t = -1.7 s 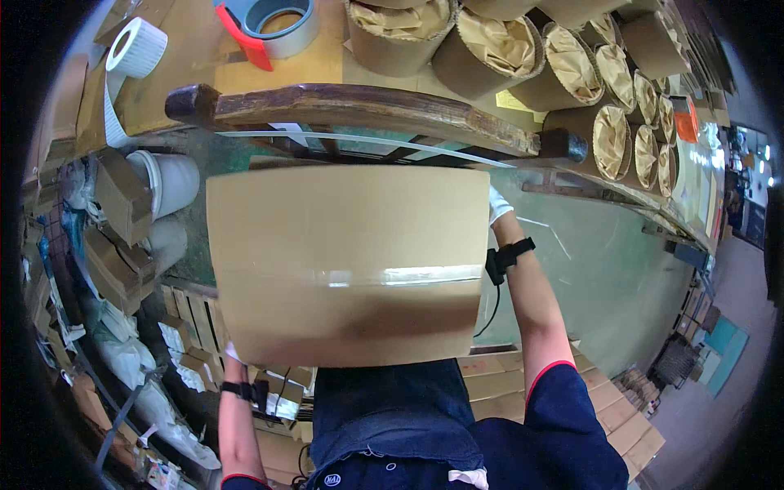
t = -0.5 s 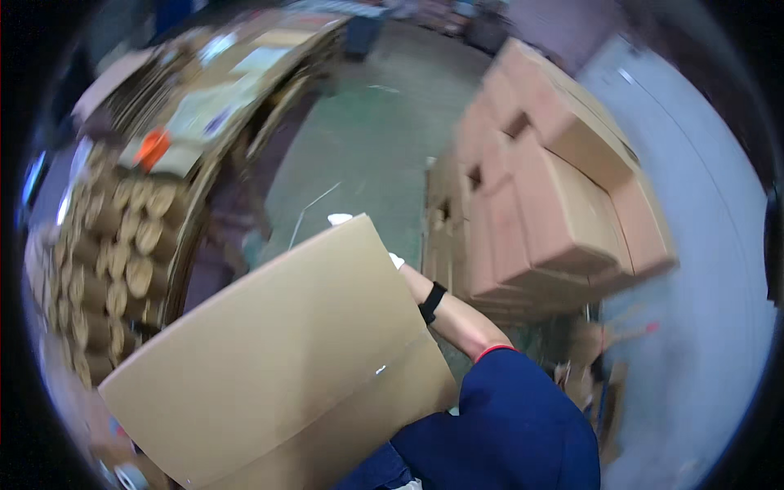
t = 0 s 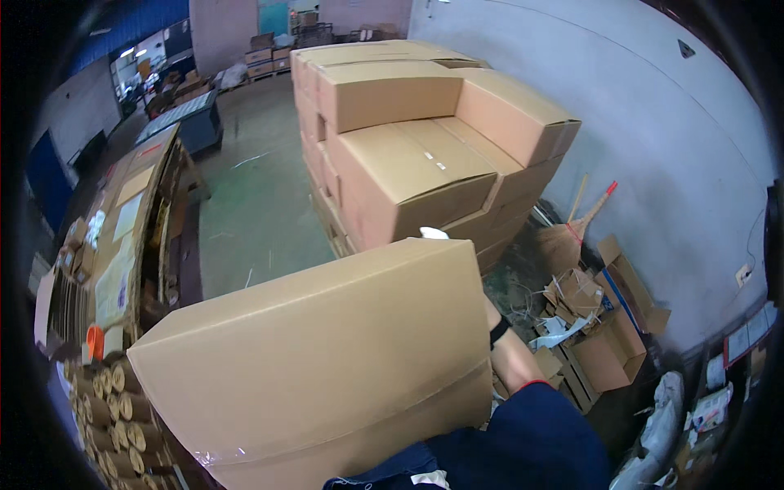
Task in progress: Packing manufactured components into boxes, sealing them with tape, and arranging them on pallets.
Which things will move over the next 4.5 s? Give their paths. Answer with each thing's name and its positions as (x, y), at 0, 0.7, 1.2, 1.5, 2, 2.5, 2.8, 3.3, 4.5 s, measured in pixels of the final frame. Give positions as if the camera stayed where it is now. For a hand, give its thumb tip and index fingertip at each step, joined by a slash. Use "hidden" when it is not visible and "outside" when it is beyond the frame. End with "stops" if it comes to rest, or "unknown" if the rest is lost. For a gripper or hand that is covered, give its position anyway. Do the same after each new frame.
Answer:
sealed cardboard box: (318, 361) (420, 204) (428, 172) (427, 168) (421, 173) (473, 168) stops
left hand: (236, 367)/(249, 349) (303, 254)/(320, 230) (337, 288)/(292, 269) (348, 277)/(313, 258) (346, 246)/(332, 238) (302, 381)/(301, 380) (281, 344)/(281, 349) (208, 290)/(211, 293) (242, 150)/(241, 156)
right hand: (392, 217)/(374, 218) (539, 118)/(525, 116) (549, 163)/(551, 147) (543, 146)/(540, 131) (532, 170)/(542, 160) (432, 370)/(436, 372) (334, 290)/(338, 296) (285, 217)/(286, 222) (317, 100)/(316, 103)

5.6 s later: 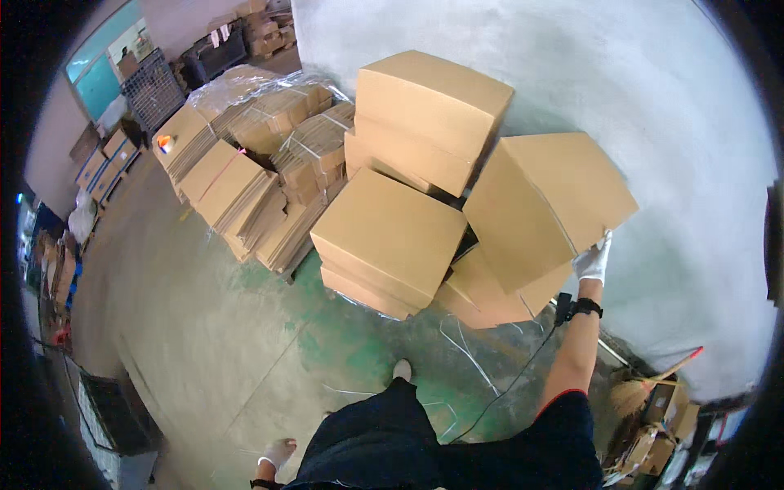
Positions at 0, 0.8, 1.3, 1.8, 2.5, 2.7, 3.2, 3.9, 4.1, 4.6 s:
open cardboard box: (545, 206) (243, 316) (268, 378) (239, 403) (273, 439) (292, 455) outside outside outside hidden
open cardboard box: (387, 235) (387, 235) (387, 235) (411, 240) (302, 231) (270, 255) (216, 406) outside stops
left hand: (295, 445)/(294, 441) (226, 407)/(259, 384) (265, 428)/(276, 422) (271, 446)/(272, 437) (312, 436)/(308, 424) (308, 446)/(304, 434) outside outside outside unknown
right hand: (608, 231)/(589, 226) (286, 408)/(300, 398) (335, 291)/(327, 291) (443, 218)/(456, 222) (317, 243)/(317, 228) (273, 260)/(271, 249) (215, 403)/(212, 398) outside outside unknown

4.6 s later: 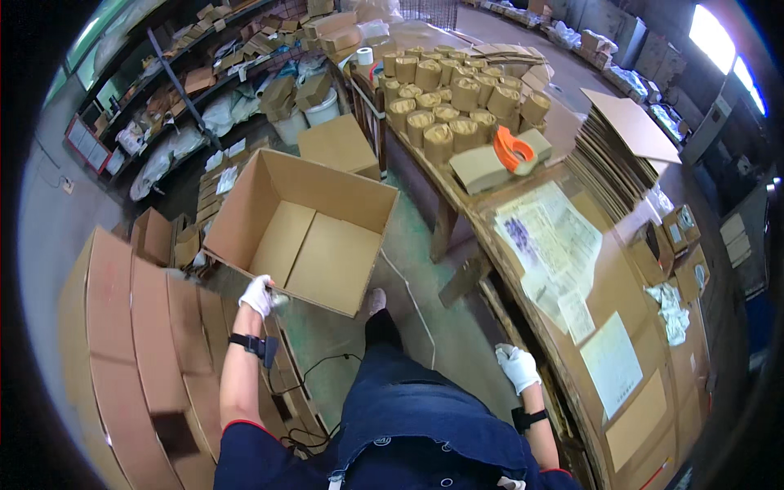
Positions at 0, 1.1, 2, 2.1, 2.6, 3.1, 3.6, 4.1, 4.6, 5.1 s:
open cardboard box: (304, 233) (326, 138) (332, 96) (332, 96) (332, 96) (332, 96) (336, 106) (329, 119) stops
flat cardboard sheet: (631, 125) (631, 125) (524, 83) (443, 81) (310, 127) (336, 137) stops
left hand: (267, 282)/(268, 281) (282, 134)/(281, 136) (314, 109)/(318, 105) (317, 88)/(328, 96) (275, 114)/(277, 110) (317, 128)/(304, 111) (332, 136)/(331, 133) (450, 43)/(454, 39) (478, 64)/(478, 49) (481, 34)/(484, 40)
right hand: (496, 353)/(498, 350) (509, 180)/(508, 187) (546, 112)/(542, 116) (480, 97)/(477, 105) (360, 124)/(359, 136) (376, 145)/(378, 155) (400, 139)/(402, 148) (464, 131)/(464, 134) (477, 142)/(479, 147) (484, 122)/(486, 124)

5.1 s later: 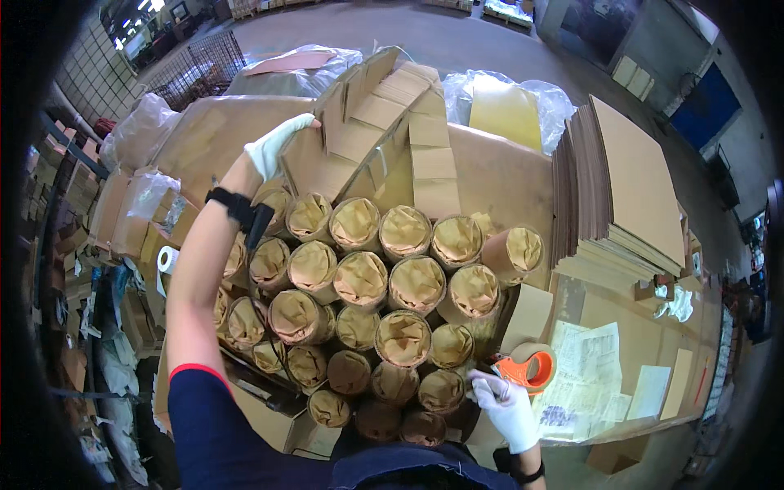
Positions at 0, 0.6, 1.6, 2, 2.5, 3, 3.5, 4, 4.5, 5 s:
cardboard divider grid: (337, 129) (382, 348) (556, 413) (506, 409) (249, 453) (251, 414) (250, 410) (236, 405) stops
left hand: (312, 134)/(321, 133) outside/(344, 428) outside/(499, 478) outside/(454, 483) (215, 461)/(218, 439) (246, 448)/(253, 435) (281, 434)/(279, 426) (259, 453)/(255, 439) (310, 479)/(303, 457) (348, 420)/(320, 384)
right hand: (476, 389)/(473, 377) (414, 331)/(417, 275) (559, 451)/(580, 393) (552, 431)/(512, 378) (225, 442)/(227, 425) (217, 375)/(224, 366) (258, 398)/(269, 390) (221, 425)/(234, 421) (376, 444)/(386, 433) (415, 437)/(419, 404)

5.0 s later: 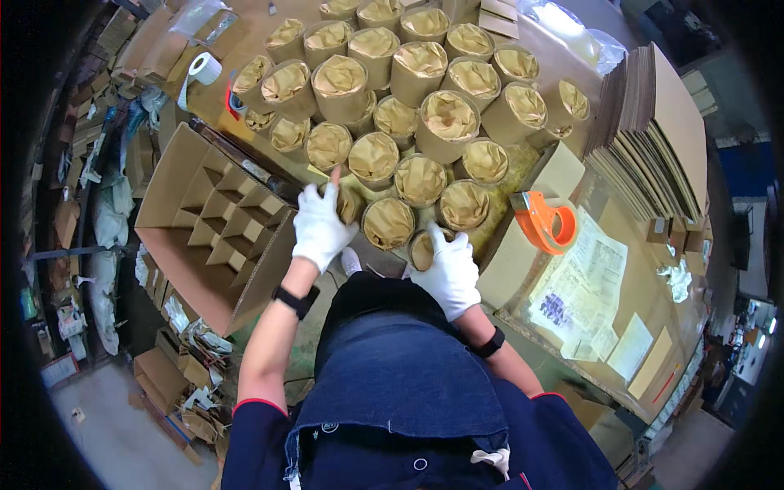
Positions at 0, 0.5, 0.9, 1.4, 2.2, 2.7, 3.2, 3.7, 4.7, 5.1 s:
paper-wrapped cylinder: (344, 206) (378, 269) (232, 282) (270, 224) (291, 222) stops
paper-wrapped cylinder: (388, 224) (385, 227) (219, 222) (253, 194) (271, 200) stops
paper-wrapped cylinder: (426, 251) (456, 252) (404, 244) (309, 225) (217, 174) (243, 182) stops
paper-wrapped cylinder: (289, 88) (289, 88) (289, 88) (289, 88) (289, 88) (289, 88) (289, 88) (295, 85) (229, 206) (218, 186)
paper-wrapped cylinder: (341, 88) (341, 88) (341, 88) (341, 88) (341, 88) (341, 88) (341, 88) (342, 89) (221, 143) (199, 164)
paper-wrapped cylinder: (447, 124) (447, 124) (447, 124) (447, 124) (447, 124) (447, 124) (443, 123) (444, 124) (462, 134) (310, 156)
left hand: (350, 228)/(336, 171) (380, 288)/(367, 243) (226, 289)/(219, 248) (263, 215)/(265, 206) (282, 201)/(270, 189) (248, 221)/(252, 211) (153, 315)/(168, 290) (308, 105)/(296, 61) (212, 211)/(216, 174) (205, 180)/(205, 177)
right hand: (418, 269)/(435, 224) (459, 268)/(483, 215) (416, 262)/(430, 190) (305, 240)/(334, 173) (218, 194)/(207, 167) (210, 224)/(211, 207) (427, 114)/(452, 86) (425, 132)/(460, 84) (457, 120)/(488, 78) (292, 115)/(328, 103)

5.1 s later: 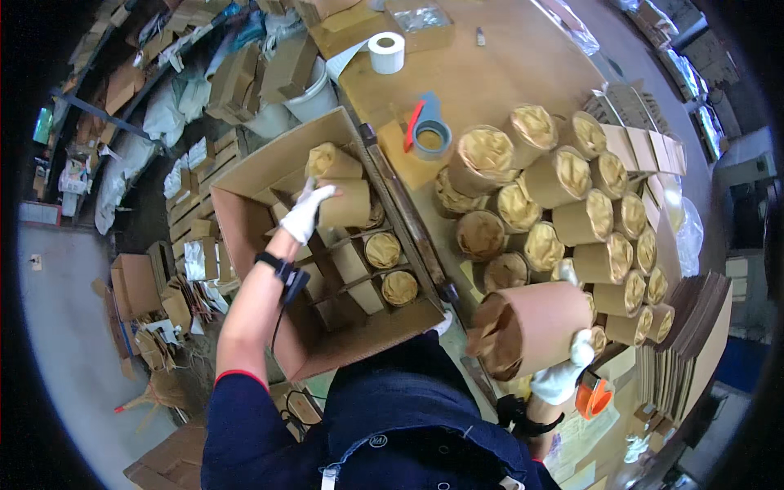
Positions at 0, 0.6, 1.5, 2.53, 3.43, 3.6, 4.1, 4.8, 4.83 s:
paper-wrapped cylinder: (344, 203) (294, 193) (311, 190) stops
paper-wrapped cylinder: (333, 163) (349, 174) stops
paper-wrapped cylinder: (533, 328) (341, 243) (326, 224) stops
paper-wrapped cylinder: (481, 159) (481, 159) (481, 159) (364, 240) (356, 305) (364, 301) (353, 300) stops
paper-wrapped cylinder: (529, 134) (529, 134) (529, 134) (390, 159) (333, 258) (335, 259) (342, 254) (339, 266) (339, 266)
paper-wrapped cylinder: (559, 178) (559, 178) (559, 178) (560, 172) (431, 297) (429, 297) (352, 314) (318, 315) (314, 316)
left hand: (336, 190)/(327, 175) (294, 184)/(269, 184) (443, 258)/(474, 190) (347, 251)/(355, 182) (360, 301)/(342, 289) (367, 294)/(347, 278) (336, 268)/(338, 262) (214, 315)/(219, 304) (212, 323)/(215, 312)
right hand: (583, 339)/(563, 277) (326, 218)/(342, 203) (339, 285)/(342, 266) (550, 184)/(567, 178) (451, 299)/(453, 277) (444, 300)/(445, 281) (347, 309)/(357, 300) (325, 342)/(325, 338) (321, 342)/(318, 339)

